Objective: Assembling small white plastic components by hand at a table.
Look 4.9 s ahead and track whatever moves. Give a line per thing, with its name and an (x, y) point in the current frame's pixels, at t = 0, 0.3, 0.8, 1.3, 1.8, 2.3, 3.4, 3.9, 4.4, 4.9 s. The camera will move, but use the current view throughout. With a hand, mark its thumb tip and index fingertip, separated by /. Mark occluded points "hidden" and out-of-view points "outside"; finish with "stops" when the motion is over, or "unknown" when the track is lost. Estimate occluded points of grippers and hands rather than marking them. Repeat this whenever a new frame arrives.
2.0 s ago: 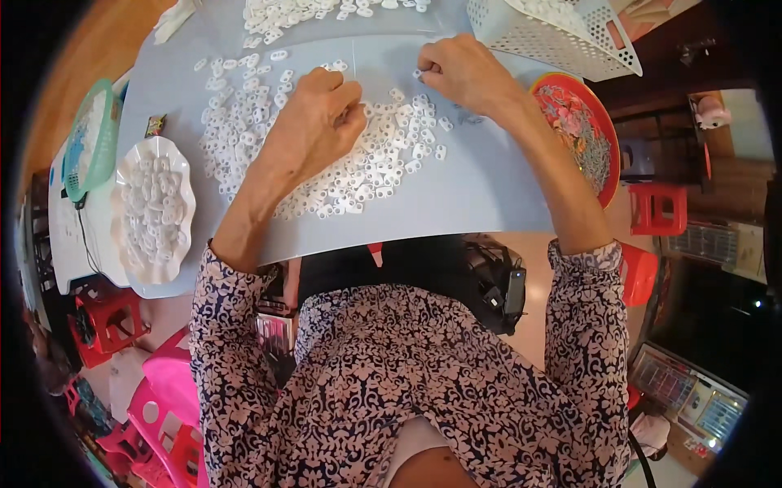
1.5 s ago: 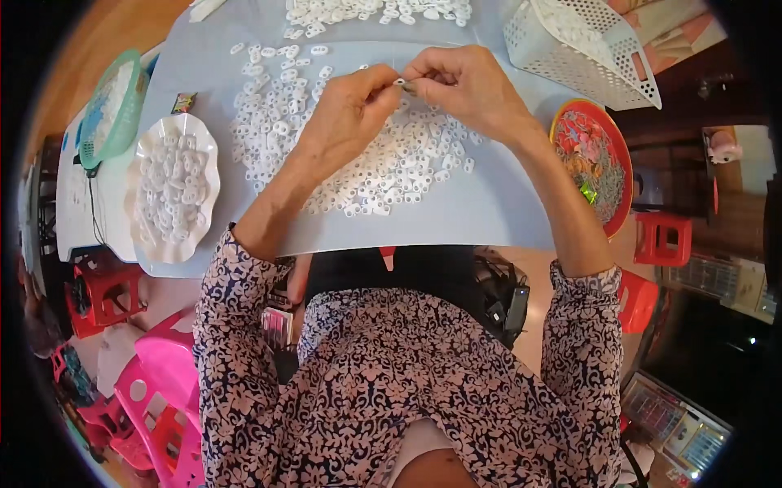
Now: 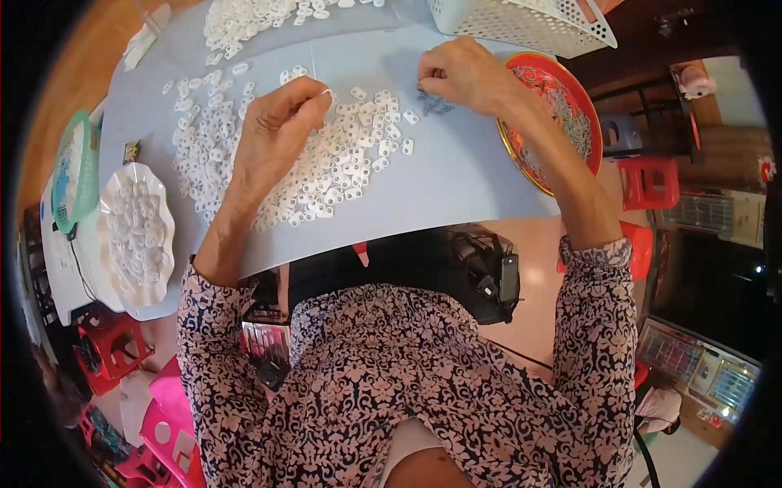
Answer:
right hand: (432, 79)/(432, 76) (433, 80)/(431, 77) (434, 81)/(434, 79) (432, 85)/(436, 80) (434, 81)/(434, 82) (438, 80)/(440, 76) (448, 68)/(445, 65) (455, 76)/(453, 75) (448, 58)/(446, 54) (444, 52)/(446, 52)

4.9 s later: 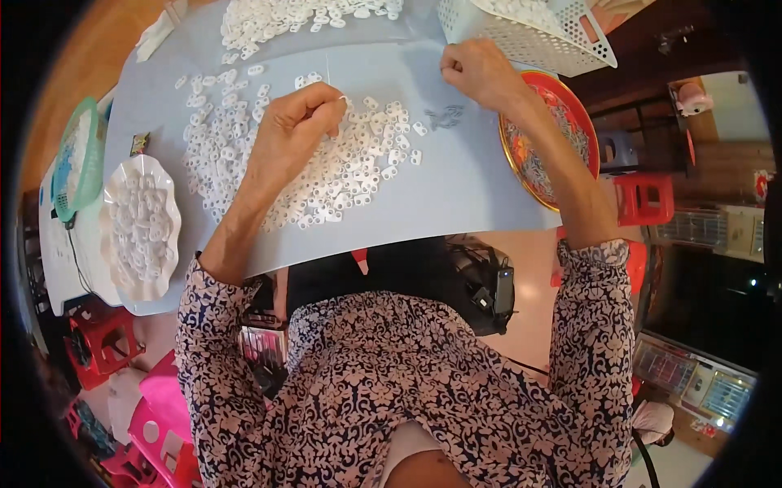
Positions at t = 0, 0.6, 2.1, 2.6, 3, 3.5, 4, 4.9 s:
small white plastic cord-lock insert: (343, 99) (346, 105) (341, 94) (342, 92) (343, 91) (346, 89) (343, 90) (360, 77)
right hand: (452, 68)/(454, 68) (446, 73)/(446, 72) (350, 86)/(346, 73) (352, 83)/(352, 95) (360, 77)/(356, 85) (357, 82)/(359, 90) (359, 78)/(355, 89) (364, 85)/(366, 80)

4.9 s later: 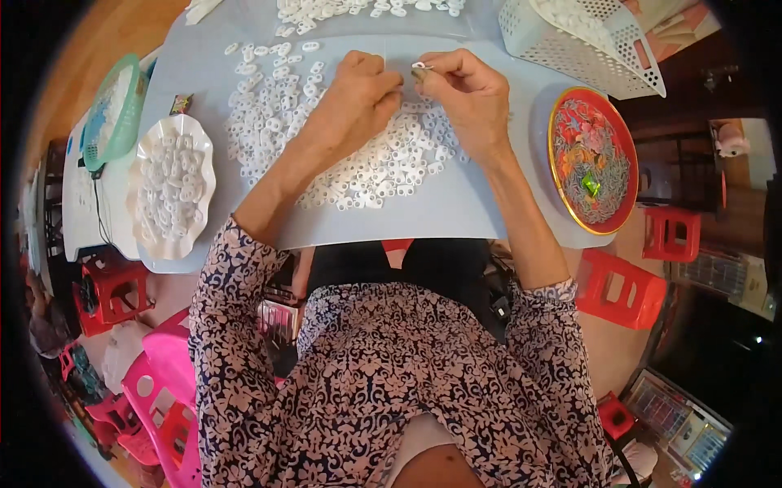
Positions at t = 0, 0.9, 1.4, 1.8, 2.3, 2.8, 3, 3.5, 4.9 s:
small white plastic cord-lock insert: (419, 67) (415, 72) (417, 73) (420, 73) (409, 84) (410, 77) (405, 78) (403, 87) (410, 90)
white oval plastic cord-lock shell: hidden (397, 70) (396, 76) (395, 64) (397, 74) (404, 68) (400, 68) (403, 78) (409, 87)
left hand: (398, 96)/(394, 89) (394, 76)/(400, 79) (388, 73)/(400, 81) (389, 70)/(399, 67) (386, 74)/(398, 82) (391, 72)/(396, 91) (388, 72)/(387, 95) (388, 73)/(387, 93) (395, 82)/(391, 102)
right hand: (423, 76)/(425, 72) (416, 81)/(415, 79) (411, 87)/(409, 84) (419, 78)/(413, 73) (414, 89)/(409, 68) (417, 84)/(409, 60) (408, 87)/(403, 61) (399, 100)/(400, 70) (401, 102)/(413, 85)

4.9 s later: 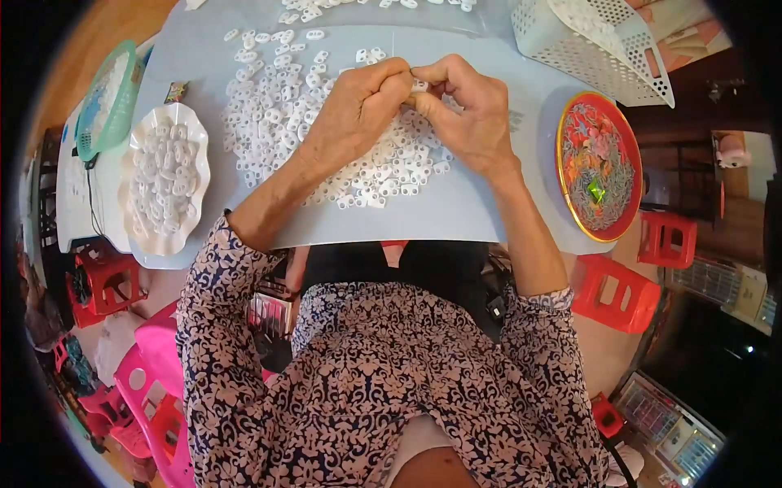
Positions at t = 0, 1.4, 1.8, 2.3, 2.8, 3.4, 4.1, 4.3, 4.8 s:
small white plastic cord-lock insert: (419, 87) (420, 74) (386, 46) hidden hidden hidden hidden hidden hidden
white oval plastic cord-lock shell: (418, 83) (418, 70) (385, 42) hidden hidden hidden hidden hidden hidden
left hand: (403, 77)/(398, 98) (402, 72)/(404, 92) (375, 58)/(382, 79) (151, 164)/(169, 139) (281, 146)/(308, 131) (317, 67)/(330, 68) (358, 51)/(368, 58) (371, 63)/(377, 65) (360, 65)/(365, 69)
right hand: (409, 98)/(422, 81) (436, 66)/(422, 59) (453, 64)/(441, 54) (439, 71)/(428, 65) (378, 60)/(366, 51) (375, 72)/(381, 73) (381, 52)/(381, 56) (393, 61)/(392, 66) (458, 42)/(459, 41)

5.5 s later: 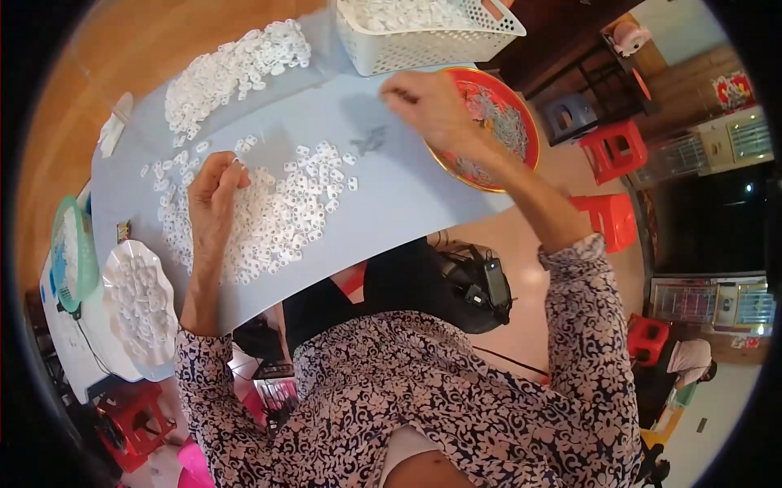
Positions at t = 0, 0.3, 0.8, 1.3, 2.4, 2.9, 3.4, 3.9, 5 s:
small white plastic cord-lock insert: (236, 160) (241, 159) (243, 162) (247, 160) (252, 158) (254, 155) (251, 153) (254, 156) (259, 154)
tiny metal spring: hidden hidden hidden hidden (330, 113) (296, 128) (257, 146) stops
right hand: (376, 102)/(376, 98) (457, 95)/(454, 92) (461, 106)/(460, 102) (455, 108)/(461, 104) (338, 110)/(332, 109) (327, 120)/(328, 116) (266, 149)/(259, 146) (263, 146)/(256, 130) (259, 139)/(267, 153)

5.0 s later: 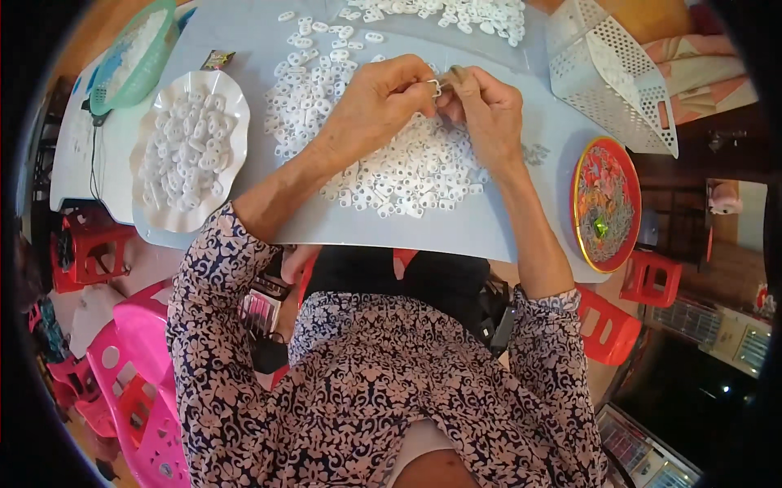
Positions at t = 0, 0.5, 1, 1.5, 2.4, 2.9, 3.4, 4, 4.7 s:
small white plastic cord-lock insert: (435, 87) (434, 85) (433, 77) (433, 75) (468, 69) (449, 73) (443, 85) stops
white oval plastic cord-lock shell: hidden hidden hidden hidden hidden (407, 68) (434, 68) stops
left hand: (423, 89)/(425, 98) (429, 90)/(431, 99) (426, 83)/(430, 91) (425, 77)/(433, 87) (363, 21)/(365, 22) (398, 69)/(392, 66) (423, 61)/(429, 71) (421, 64)/(422, 72) (425, 69)/(427, 72)
right hand: (447, 74)/(439, 91) (448, 77)/(444, 89) (445, 75)/(441, 81) (441, 78)/(437, 83) (468, 73)/(464, 70) (457, 80)/(454, 74) (442, 93)/(447, 67) stops

